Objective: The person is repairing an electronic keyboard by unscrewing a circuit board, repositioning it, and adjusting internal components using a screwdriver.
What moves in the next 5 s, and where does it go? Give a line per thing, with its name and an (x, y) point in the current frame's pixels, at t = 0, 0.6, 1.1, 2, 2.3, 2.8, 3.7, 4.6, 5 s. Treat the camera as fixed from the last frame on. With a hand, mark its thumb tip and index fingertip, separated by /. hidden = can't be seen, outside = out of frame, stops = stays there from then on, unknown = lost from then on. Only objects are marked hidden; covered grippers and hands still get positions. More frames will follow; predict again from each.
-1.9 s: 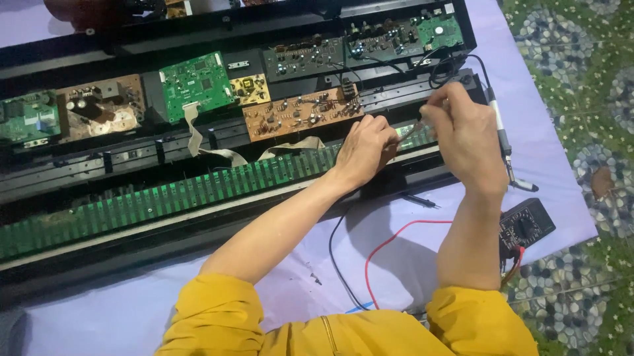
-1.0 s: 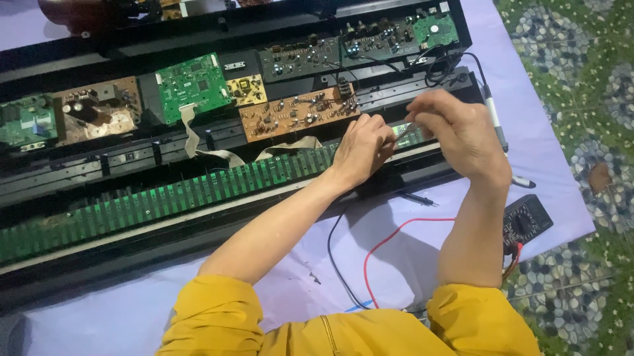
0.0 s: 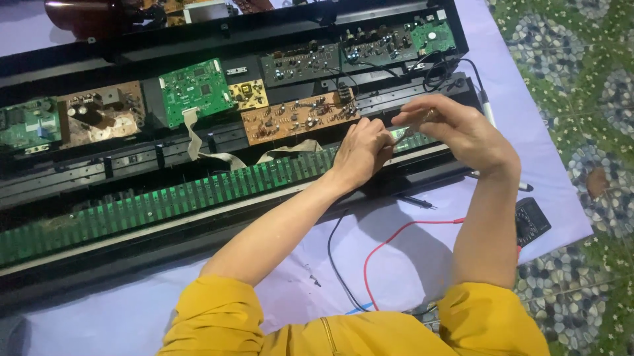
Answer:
slim screwdriver with brass cap: (413, 128) (416, 123) (417, 124) (414, 128) (415, 129) (415, 108) (311, 136) (284, 155) (274, 157)
left hand: (390, 148)/(387, 148) (393, 147)/(387, 148) (393, 148)/(388, 147) (391, 159)/(387, 145) (391, 158)/(386, 148) (344, 132)/(347, 130) (287, 175)/(281, 155) (277, 170)/(279, 153) (271, 171)/(276, 156)
right hand: (414, 126)/(397, 113) (416, 130)/(405, 121) (412, 122)/(408, 121) (409, 122)/(410, 125) (413, 116)/(416, 122) (416, 91)/(411, 96) (308, 122)/(309, 116) (283, 141)/(289, 137) (271, 123)/(270, 134)

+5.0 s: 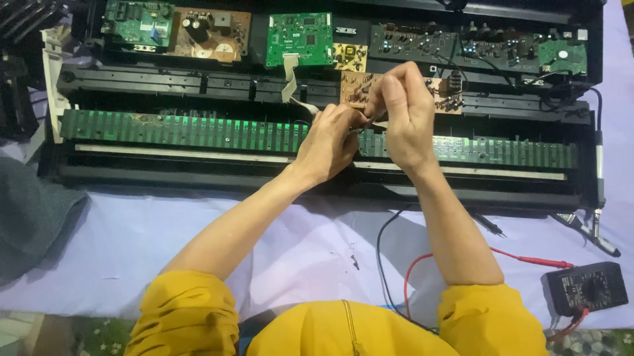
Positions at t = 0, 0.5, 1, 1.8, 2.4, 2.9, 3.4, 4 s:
slim screwdriver with brass cap: (374, 117) (372, 115) (366, 109) (357, 99) (365, 104) (366, 106) (372, 107) (371, 112)
left hand: (349, 137)/(361, 124) (360, 136)/(354, 133) stops
right hand: (388, 79)/(379, 92) (371, 73)/(380, 116) (369, 76)/(346, 83) (346, 91)/(334, 83) (360, 92)/(351, 75) (360, 97)/(341, 78) (365, 88)/(361, 85) (369, 101)/(361, 95)

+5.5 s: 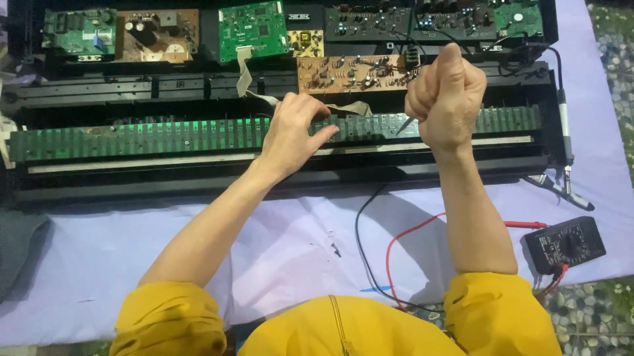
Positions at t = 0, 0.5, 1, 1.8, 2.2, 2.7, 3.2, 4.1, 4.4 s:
slim screwdriver with brass cap: (412, 117) (408, 116) (406, 117) (398, 124) (415, 102) (406, 112) (415, 102) stops
right hand: (453, 54)/(441, 102) (434, 63)/(432, 104) (434, 62)/(430, 104) (415, 69)/(409, 115) (434, 57)/(410, 81) (412, 101)/(394, 88) (415, 71)/(414, 68) (416, 78)/(419, 77) (422, 84)/(413, 71)

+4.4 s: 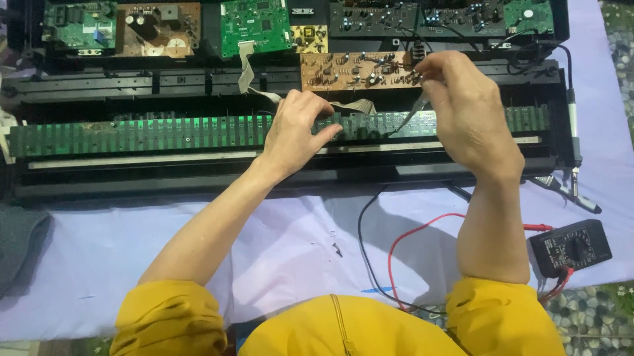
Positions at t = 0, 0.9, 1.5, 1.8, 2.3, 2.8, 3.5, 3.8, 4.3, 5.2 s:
right hand: (431, 82)/(422, 69) (426, 76)/(420, 78) (433, 106)/(409, 96) (433, 106)/(403, 89) (433, 87)/(418, 76) (434, 70)/(430, 67) (421, 75)/(422, 74) (429, 96)/(414, 83) (435, 75)/(422, 71) (417, 81)/(422, 67)

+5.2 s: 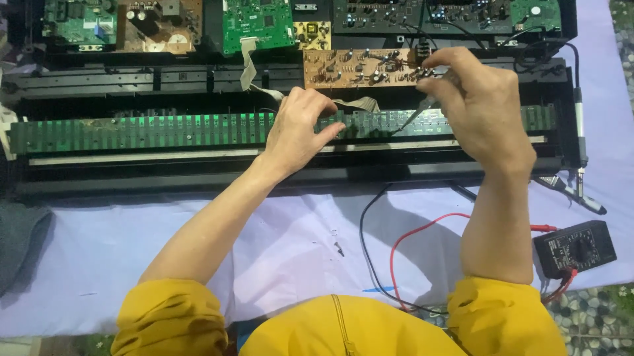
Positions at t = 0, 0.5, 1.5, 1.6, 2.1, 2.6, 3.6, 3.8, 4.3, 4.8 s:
slim screwdriver with brass cap: (426, 103) (422, 104) (427, 108) (426, 107) (421, 107) (421, 106) (445, 93) (487, 88) (347, 93) (340, 94)
left hand: (342, 126)/(332, 112) (341, 126)/(332, 112) (342, 126)/(332, 112) (342, 126)/(332, 113) (342, 126)/(332, 113) (341, 125)/(332, 113) (342, 127)/(333, 109) (337, 129)/(332, 106) (318, 103)/(314, 109) (322, 102)/(317, 108)
right hand: (422, 79)/(427, 65) (414, 83)/(432, 75) (442, 99)/(419, 73) (433, 88)/(427, 69) (426, 97)/(413, 69) (427, 96)/(415, 84) (462, 77)/(450, 75) (541, 54)/(504, 64) (352, 25)/(358, 53) (342, 35)/(356, 61)

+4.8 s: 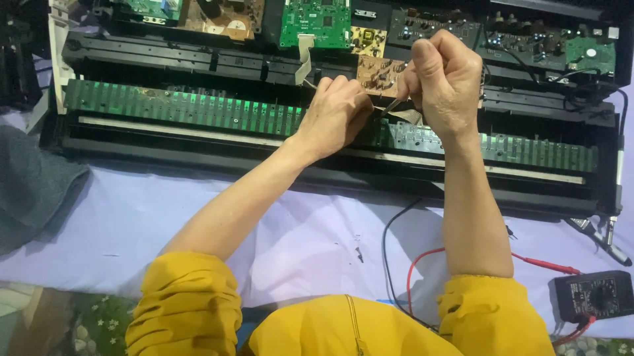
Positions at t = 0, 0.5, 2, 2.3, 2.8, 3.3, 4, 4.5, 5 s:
slim screwdriver with brass cap: (398, 102) (396, 103) (386, 99) (390, 97) stops
left hand: (370, 106)/(364, 111) (370, 105)/(361, 112) (371, 118)/(372, 117) (375, 124)/(376, 118) (376, 124)/(375, 122) (375, 124)/(376, 119) stops
right hand: (416, 45)/(420, 72) (411, 48)/(417, 75) (385, 55)/(395, 66) (388, 71)/(392, 60) (386, 65)/(395, 63) (392, 68)/(394, 60) (395, 66)/(394, 57) (384, 59)/(397, 58) (394, 77)/(386, 62)

